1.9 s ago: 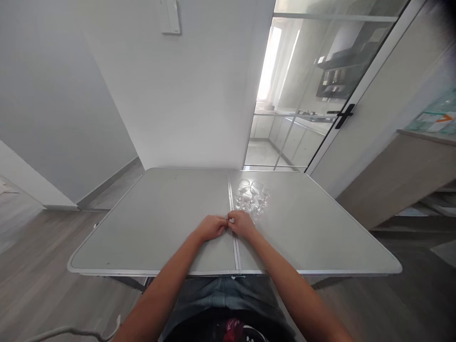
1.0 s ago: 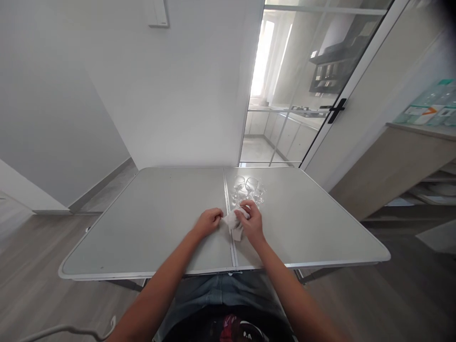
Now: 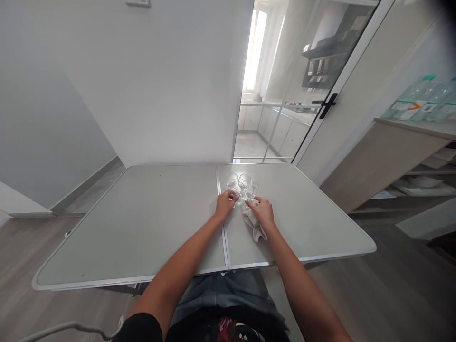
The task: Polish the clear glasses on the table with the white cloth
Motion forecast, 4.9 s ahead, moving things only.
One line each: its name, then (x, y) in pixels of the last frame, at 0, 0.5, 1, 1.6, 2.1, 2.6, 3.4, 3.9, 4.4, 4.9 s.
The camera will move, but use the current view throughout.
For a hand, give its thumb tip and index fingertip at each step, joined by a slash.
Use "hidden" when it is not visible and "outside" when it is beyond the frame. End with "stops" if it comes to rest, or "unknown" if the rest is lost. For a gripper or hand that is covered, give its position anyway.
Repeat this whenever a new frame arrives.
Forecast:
white cloth: (254, 223) (225, 218) (185, 213) (187, 214) (244, 216) (239, 207) (178, 230) (174, 227) (250, 225) (255, 205)
clear stemmed glass: (233, 194) (178, 191) (156, 197) (154, 196) stops
clear stemmed glass: (249, 198) (220, 192) (176, 195) (171, 195) (168, 193) stops
clear stemmed glass: hidden (232, 185) (232, 185) (232, 185) (232, 185) (231, 184) (145, 207) (141, 204) stops
clear stemmed glass: hidden hidden (242, 187) (242, 187) (242, 187) (243, 184) (162, 202) stops
left hand: (239, 198)/(237, 197) (184, 190)/(182, 188) (161, 195)/(159, 195) (161, 199)/(152, 193) (215, 195)/(214, 192) (233, 188)/(232, 187) (151, 205)/(148, 205) (149, 205)/(145, 205) (139, 217)/(131, 213) (205, 221)/(208, 226)
right hand: (247, 201)/(252, 199) (218, 198)/(220, 204) (175, 199)/(178, 197) (173, 203)/(179, 197) (239, 195)/(243, 197) (239, 189)/(240, 190) (163, 211)/(165, 210) (161, 212)/(165, 209) (240, 202)/(246, 203) (250, 191)/(255, 189)

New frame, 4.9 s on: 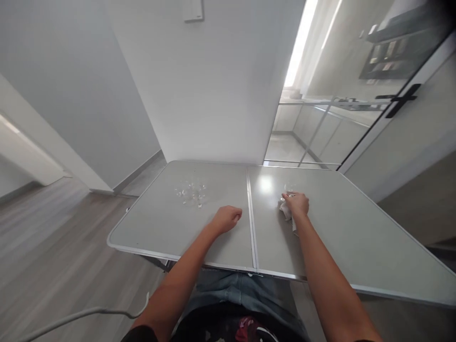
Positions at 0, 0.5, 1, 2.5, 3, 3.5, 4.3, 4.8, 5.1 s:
white cloth: (287, 211) (236, 206) (222, 201) (241, 213) (243, 236) (251, 219) (245, 227) (247, 236) (268, 204)
clear stemmed glass: (286, 194) (231, 185) (215, 186) stops
left hand: (234, 218)/(237, 224) (233, 219)/(236, 223) (232, 218)/(235, 221) (227, 198)/(235, 205) (248, 220)/(246, 225) (244, 211)/(246, 216) (245, 219)/(233, 224) (242, 212)/(237, 209) (203, 204)/(193, 203)
right hand: (283, 195)/(288, 195) (225, 190)/(227, 189) (212, 189)/(214, 187) (251, 205)/(256, 202) (249, 218)/(242, 212) (259, 197)/(265, 204) (257, 205)/(255, 198) (246, 233)/(243, 229) (272, 199)/(272, 194)

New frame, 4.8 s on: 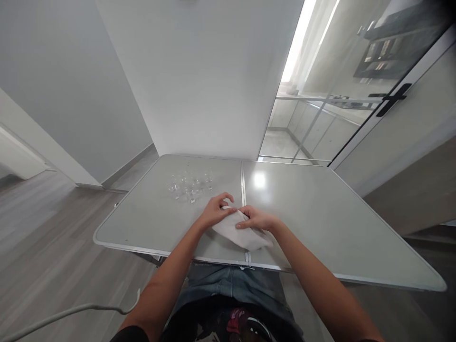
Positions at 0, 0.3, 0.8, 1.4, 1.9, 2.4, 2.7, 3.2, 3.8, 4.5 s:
white cloth: (241, 231) (262, 200) (271, 197) (263, 195) (256, 200) stops
clear stemmed glass: (191, 192) (191, 192) (190, 188) (242, 195) (249, 198) stops
left hand: (236, 208)/(231, 204) (197, 199)/(186, 198) (199, 190)/(187, 187) (246, 203)/(244, 188) (242, 201)/(250, 194) (245, 206)/(245, 195) (238, 201)/(246, 194) (243, 203)/(245, 194) stops
right hand: (239, 228)/(237, 225) (267, 194)/(266, 190) (277, 192)/(279, 188) (265, 192)/(265, 189) (253, 206)/(256, 199) (256, 211)/(255, 215) (254, 210)/(252, 200) (256, 209)/(253, 210) (254, 207)/(250, 202) (256, 209)/(251, 199)

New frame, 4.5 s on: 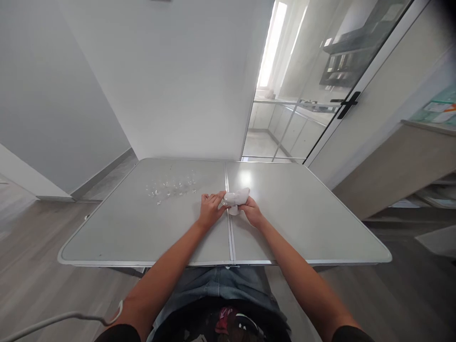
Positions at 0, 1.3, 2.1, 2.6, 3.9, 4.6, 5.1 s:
white cloth: (237, 199) (238, 201) (240, 200) (239, 206) (239, 196) (243, 207) (231, 187)
clear stemmed glass: (229, 199) (231, 203) (231, 202) (232, 205) (233, 197) (238, 206) (229, 192)
left hand: (228, 204)/(226, 193) (232, 212)/(225, 204) (233, 212)/(226, 202) (233, 214)/(227, 205) (233, 204)/(230, 211) (234, 209)/(233, 219) (227, 199)/(225, 210)
right hand: (239, 208)/(234, 199) (243, 209)/(238, 203) (245, 207)/(239, 201) (246, 211)/(239, 205) (242, 197)/(245, 184) (245, 190)/(232, 195) (231, 197)/(234, 183)

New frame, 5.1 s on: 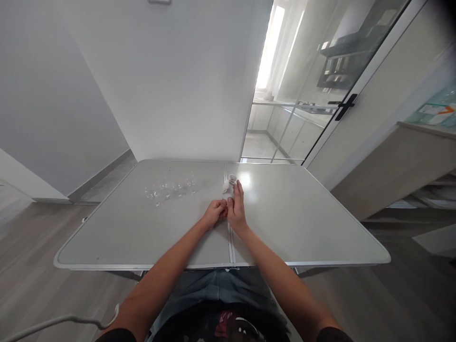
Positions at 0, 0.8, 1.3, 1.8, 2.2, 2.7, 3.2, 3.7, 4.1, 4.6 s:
white cloth: (230, 189) (227, 191) (220, 191) (224, 197) (219, 186) (231, 203) (236, 200) (224, 214) (230, 212) (230, 212)
clear stemmed glass: (228, 194) (226, 195) (219, 195) (224, 198) (219, 193) (226, 203) (227, 197) (218, 192) (220, 194) (214, 192)
left hand: (227, 201)/(225, 212) (225, 199)/(225, 209) (225, 202)/(220, 212) (224, 203)/(219, 210) (220, 199)/(217, 208) (228, 211)/(221, 215) (225, 202)/(223, 208) (217, 194)/(217, 201) (222, 200)/(221, 202) (218, 196)/(212, 185)
right hand: (231, 199)/(233, 185) (237, 187)/(225, 191) (226, 203)/(217, 194) (235, 191)/(226, 195) (224, 203)/(217, 194) (231, 200)/(225, 199) (239, 188)/(234, 191) (220, 200)/(220, 202) (224, 201)/(227, 196) (221, 205)/(224, 203)

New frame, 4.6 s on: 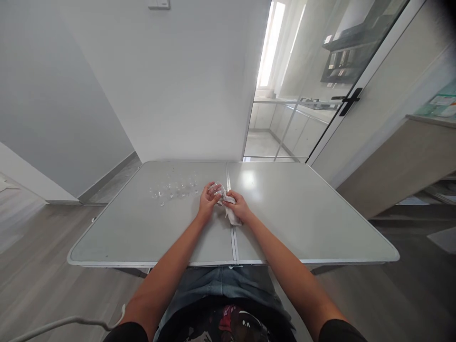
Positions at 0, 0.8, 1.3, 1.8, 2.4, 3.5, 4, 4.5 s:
white cloth: (232, 210) (230, 216) (229, 214) (236, 212) (233, 213) (232, 210) (226, 202) (228, 203)
left hand: (220, 195)/(214, 184) (218, 196)/(212, 183) (216, 196)/(215, 184) (218, 198)/(216, 186) (217, 197)/(214, 185) (217, 197)/(215, 184) (215, 194)/(205, 183) (212, 192)/(205, 184)
right hand: (223, 203)/(226, 201) (221, 201)/(222, 197) (222, 202)/(223, 205) (227, 198)/(223, 206) (225, 199)/(224, 208) (227, 196)/(225, 199) (235, 189)/(230, 185) (229, 193)/(228, 187)

